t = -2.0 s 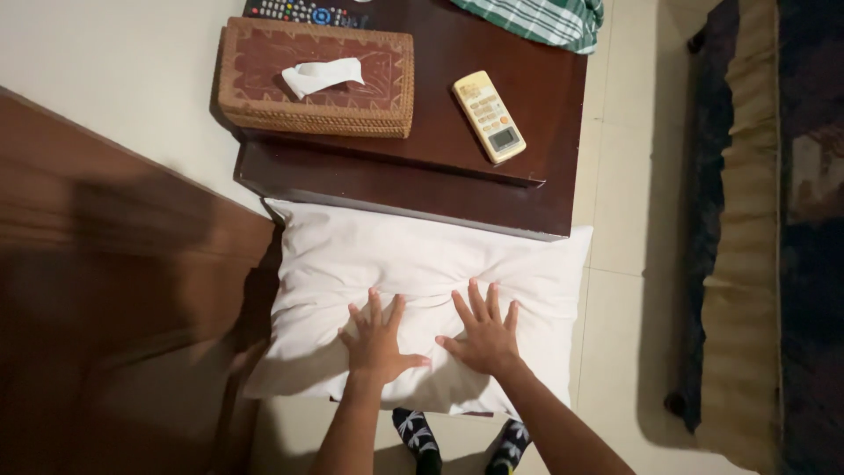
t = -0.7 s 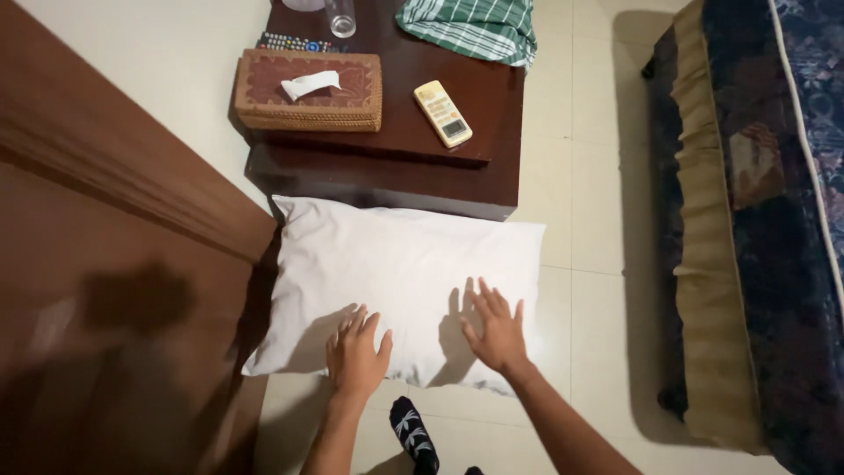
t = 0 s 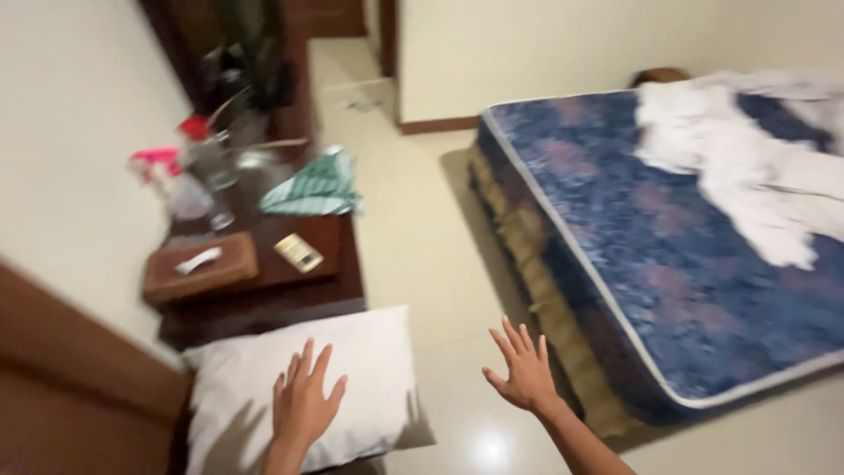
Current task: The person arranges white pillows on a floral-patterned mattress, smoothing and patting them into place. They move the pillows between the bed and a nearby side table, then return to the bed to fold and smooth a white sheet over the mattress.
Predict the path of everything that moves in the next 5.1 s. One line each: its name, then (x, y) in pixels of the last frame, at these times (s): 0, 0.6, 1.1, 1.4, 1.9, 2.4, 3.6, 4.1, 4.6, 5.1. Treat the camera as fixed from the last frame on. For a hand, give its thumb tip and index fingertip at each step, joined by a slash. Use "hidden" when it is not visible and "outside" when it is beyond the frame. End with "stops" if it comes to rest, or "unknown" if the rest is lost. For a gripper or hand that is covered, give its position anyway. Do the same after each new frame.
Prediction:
left hand: (343, 381)/(327, 348) (505, 341)/(504, 302) (574, 312)/(583, 277) (614, 307)/(623, 275) (703, 309)/(714, 277) (787, 315)/(799, 282) (821, 258)/(828, 234) outside outside (821, 201)/(811, 186)
right hand: (486, 371)/(493, 328) (689, 443)/(728, 398) outside/(808, 447) outside outside outside outside outside outside outside

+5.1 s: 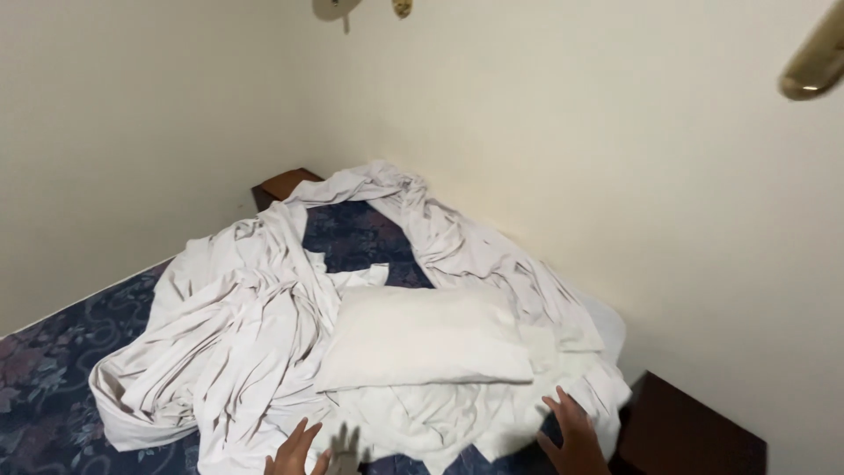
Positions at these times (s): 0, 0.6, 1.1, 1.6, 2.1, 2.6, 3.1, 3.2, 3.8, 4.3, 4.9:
off-white pillow: (425, 338) (425, 338) (425, 338) (425, 338) (422, 352) (418, 363) (340, 415) (318, 437) outside stops
left hand: (327, 454)/(316, 423) (379, 403)/(368, 386) (397, 391)/(380, 369) (406, 371)/(392, 336) (407, 367)/(403, 358) (402, 353)/(400, 349) (324, 413)/(320, 410) (300, 446)/(296, 442) outside outside outside
right hand: (539, 435)/(545, 396) (479, 378)/(477, 349) (446, 365)/(447, 338) (439, 369)/(442, 333) (440, 364)/(439, 341) (445, 353)/(440, 339) (369, 389)/(356, 369) (347, 411)/(331, 391) outside/(301, 459) outside/(295, 446) (286, 454)/(275, 426)

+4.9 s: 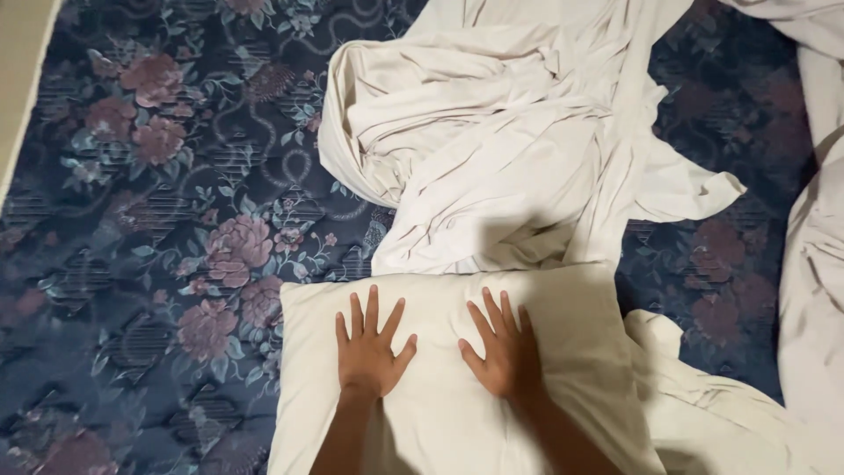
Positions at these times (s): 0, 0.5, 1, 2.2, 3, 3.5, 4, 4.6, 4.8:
off-white pillow: (455, 385) (455, 385) (458, 391) outside outside outside outside outside outside
left hand: (414, 340)/(400, 298) (416, 330)/(406, 287) (420, 320)/(401, 280) outside outside outside outside outside outside
right hand: (462, 343)/(471, 303) (463, 337)/(472, 298) (465, 339)/(472, 302) outside/(493, 430) outside outside outside outside outside

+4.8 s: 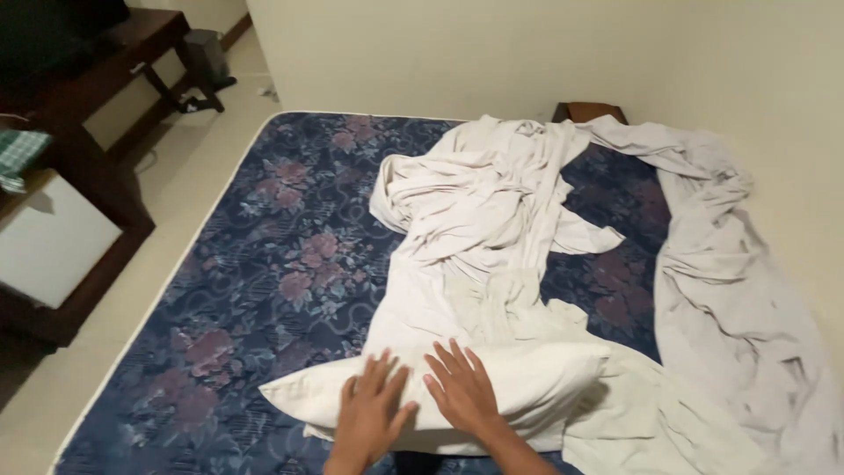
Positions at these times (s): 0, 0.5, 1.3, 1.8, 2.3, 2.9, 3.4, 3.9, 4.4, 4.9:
off-white pillow: (442, 393) (441, 392) (451, 395) (455, 391) (455, 389) (447, 384) (436, 344) (442, 322) (442, 322) (441, 314)
left hand: (411, 401)/(401, 365) (441, 405)/(431, 373) (393, 396)/(388, 365) (418, 382)/(408, 352) (421, 396)/(406, 361) (412, 372)/(405, 347) (389, 361)/(394, 328) (407, 384)/(404, 354) (401, 388)/(411, 350) (395, 359)/(402, 330)
right hand: (428, 379)/(430, 356) (522, 368)/(531, 340) (422, 383)/(426, 357) (432, 380)/(437, 356) (534, 373)/(542, 341) (492, 372)/(508, 334) (503, 371)/(507, 336) (481, 380)/(478, 343) (477, 390)/(476, 341) (484, 357)/(479, 326)

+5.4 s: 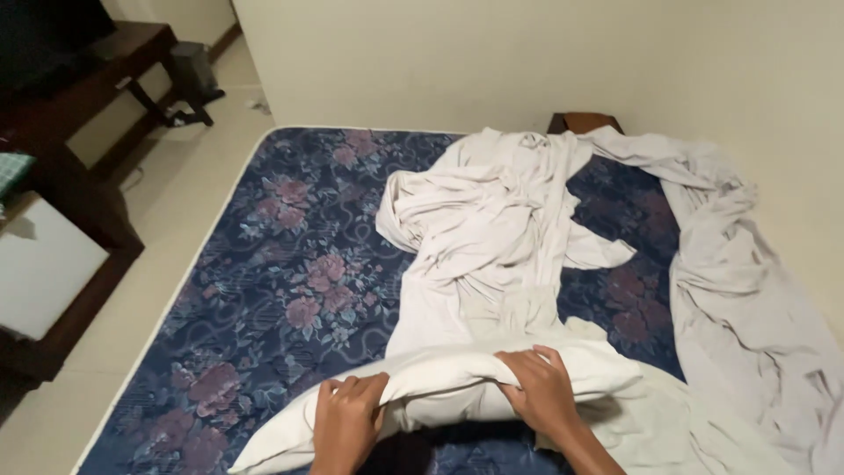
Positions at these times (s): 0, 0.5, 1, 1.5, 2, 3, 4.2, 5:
off-white pillow: (442, 393) (431, 428) (434, 436) (428, 431) (419, 428) (430, 427) (424, 423) (416, 427)
left hand: (378, 404)/(382, 376) (383, 418)/(375, 398) (361, 465)/(329, 413) (375, 451)/(347, 411) (368, 444)/(342, 406) (397, 452)/(382, 413) (340, 450)/(318, 414) (340, 450)/(316, 418)
right hand: (499, 383)/(496, 354) (472, 405)/(477, 382) (464, 399)/(467, 367) (396, 434)/(394, 397) (509, 375)/(517, 350) (407, 422)/(408, 389) (387, 438)/(383, 399) (414, 421)/(416, 383)

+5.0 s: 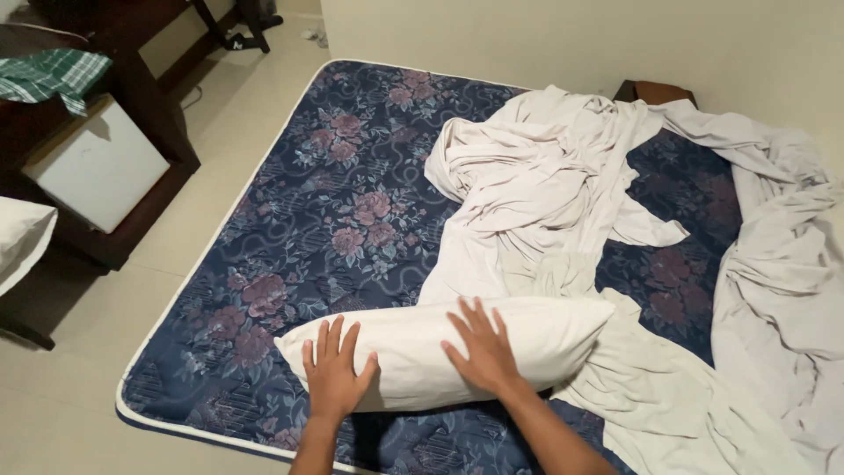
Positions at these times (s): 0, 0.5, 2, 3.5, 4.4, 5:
off-white pillow: (443, 354) (450, 352) (447, 356) (447, 377) (456, 369) (438, 309)
left hand: (374, 357)/(356, 326) (382, 352)/(364, 320) (375, 344)/(355, 321) (429, 393)/(412, 330) (424, 363)/(429, 329) (403, 345)/(410, 317)
right hand: (445, 345)/(451, 313) (524, 332)/(533, 307) (396, 369)/(397, 329) (454, 384)/(456, 326) (471, 361)/(465, 326) (462, 344)/(452, 310)

